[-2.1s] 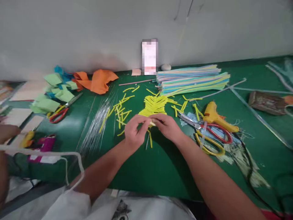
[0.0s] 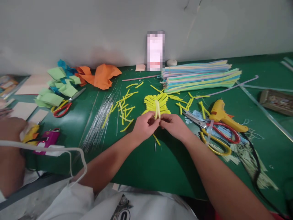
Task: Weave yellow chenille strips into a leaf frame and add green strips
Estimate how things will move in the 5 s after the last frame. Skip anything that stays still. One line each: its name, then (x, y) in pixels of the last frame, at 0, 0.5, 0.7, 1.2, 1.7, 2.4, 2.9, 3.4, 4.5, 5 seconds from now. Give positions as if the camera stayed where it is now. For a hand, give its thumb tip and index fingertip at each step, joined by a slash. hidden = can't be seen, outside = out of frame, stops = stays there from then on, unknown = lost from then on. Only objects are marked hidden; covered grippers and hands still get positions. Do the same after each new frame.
pale green chenille strip: (158, 112) (156, 113) (157, 114) (158, 115) (158, 113) (158, 117) (157, 120) (158, 119) (156, 116) (158, 119)
left hand: (159, 120)/(158, 117) (160, 119)/(160, 116) (160, 119)/(159, 116) (159, 120)/(159, 118) (159, 120)/(157, 118) (159, 116)/(158, 122) (152, 112)/(149, 123) (151, 111)/(150, 121) (146, 117)/(154, 120) (148, 122)/(154, 123)
right hand: (159, 122)/(156, 124) (158, 121)/(157, 119) (160, 121)/(160, 120) (161, 120)/(159, 118) (159, 119)/(158, 119) (157, 121)/(155, 120) (163, 118)/(158, 117) (167, 115)/(163, 113) (156, 115)/(152, 121) (159, 114)/(159, 123)

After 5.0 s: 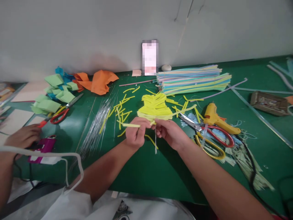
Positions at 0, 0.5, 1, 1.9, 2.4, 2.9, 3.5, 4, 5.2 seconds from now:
yellow chenille leaf on wire stem: (155, 107) (166, 97) (171, 94) (168, 97) (168, 97) (167, 98) (170, 96) (168, 98) (165, 99)
left hand: (143, 127)/(150, 127) (143, 121)/(144, 119) (149, 120)/(148, 119) (145, 117)/(146, 120) (145, 117)/(143, 117) (142, 114)/(144, 119) (150, 120)/(147, 118) (149, 118)/(144, 116) (145, 114)/(141, 118)
right hand: (154, 119)/(155, 127) (156, 119)/(156, 123) (156, 119)/(157, 124) (155, 120)/(157, 127) (155, 121)/(157, 130) (154, 121)/(155, 126) (158, 119)/(157, 119) (156, 120)/(156, 125) (155, 121)/(155, 128)

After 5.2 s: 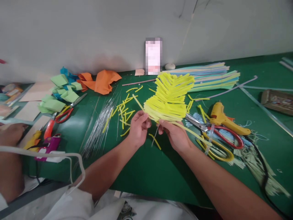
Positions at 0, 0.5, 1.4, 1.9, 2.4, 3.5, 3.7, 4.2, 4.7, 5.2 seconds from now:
yellow chenille leaf on wire stem: (169, 98) (171, 97) (172, 97) (171, 98) (172, 98) (151, 115) (147, 109) (152, 102) (164, 100) (168, 95)
pale green chenille strip: (159, 121) (159, 121) (159, 121) (158, 122) (160, 121) (168, 140) (170, 138) (156, 120) (162, 121) (162, 120)
left hand: (149, 113)/(145, 118) (149, 114)/(146, 117) (150, 114)/(148, 117) (145, 112)/(147, 116) (149, 114)/(145, 116) (165, 126)/(161, 120) (157, 123)/(161, 120) (150, 112)/(144, 103) (148, 113)/(149, 112) (150, 113)/(151, 113)
right hand: (158, 120)/(159, 128) (159, 120)/(159, 126) (158, 120)/(158, 125) (158, 121)/(158, 124) (160, 119)/(161, 128) (172, 135)/(168, 147) (163, 129)/(161, 141) (158, 122)/(158, 119) (166, 114)/(166, 108) (168, 112)/(169, 106)

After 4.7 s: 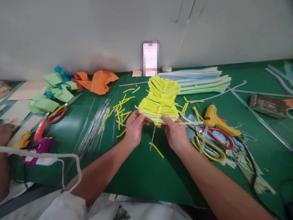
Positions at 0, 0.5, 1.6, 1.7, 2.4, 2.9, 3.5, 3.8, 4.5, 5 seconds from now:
yellow chenille leaf on wire stem: (160, 101) (164, 97) (160, 101) (159, 101) (145, 98) (147, 98) (146, 98) (147, 97) (144, 101) (142, 100)
pale green chenille strip: (158, 122) (158, 121) (156, 122) (156, 123) (156, 116) (157, 117) stops
left hand: (145, 114)/(145, 113) (147, 114)/(148, 114) (151, 118)/(148, 115) (153, 119)/(154, 117) (148, 115)/(147, 113) (148, 115)/(147, 112) (150, 116)/(148, 114) (151, 118)/(149, 114) (156, 120)/(156, 123) (155, 120)/(155, 122)
right hand: (162, 115)/(163, 110) (165, 113)/(165, 108) (161, 116)/(162, 114) (161, 116)/(162, 116) (162, 115)/(162, 115) (158, 117)/(161, 116) (159, 116)/(160, 120) stops

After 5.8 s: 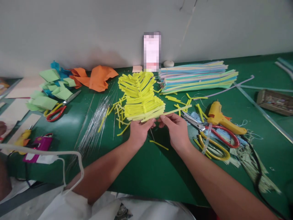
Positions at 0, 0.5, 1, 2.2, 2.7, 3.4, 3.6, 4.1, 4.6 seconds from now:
yellow chenille leaf on wire stem: (141, 97) (139, 96) (140, 96) (139, 97) (139, 97) (141, 98) (144, 99) (145, 104) (151, 98)
pale green chenille strip: (159, 116) (157, 114) (150, 119) (148, 121) (148, 120) (149, 122) (151, 122) (151, 120) (154, 119)
left hand: (156, 118)/(154, 119) (154, 117)/(152, 116) (156, 118)/(154, 116) (155, 120)/(154, 120) (156, 120)/(155, 121) (157, 121)/(158, 120) (160, 122)/(159, 121) (152, 118)/(156, 124) (154, 118)/(156, 128)
right hand: (161, 116)/(161, 119) (166, 111)/(159, 116) (160, 114)/(161, 117) (157, 117)/(157, 118) (158, 117)/(158, 117) (159, 118)/(162, 120) (160, 118)/(166, 120) (160, 117)/(163, 120) (164, 116)/(169, 119)

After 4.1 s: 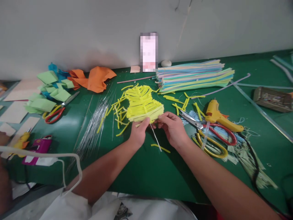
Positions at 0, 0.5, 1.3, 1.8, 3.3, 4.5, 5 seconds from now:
yellow chenille leaf on wire stem: (143, 104) (148, 98) (151, 98) (150, 98) (149, 102) stops
pale green chenille strip: (149, 120) (152, 118) (153, 116) (152, 117) (154, 116) stops
left hand: (150, 117)/(155, 124) (152, 117)/(154, 128) (144, 114)/(144, 122) (140, 116)/(142, 120) (150, 121)/(153, 115) (152, 121)/(153, 119) (153, 121)/(152, 121)
right hand: (158, 116)/(161, 119) (162, 115)/(167, 118) (162, 114)/(167, 116) (161, 115)/(166, 117) stops

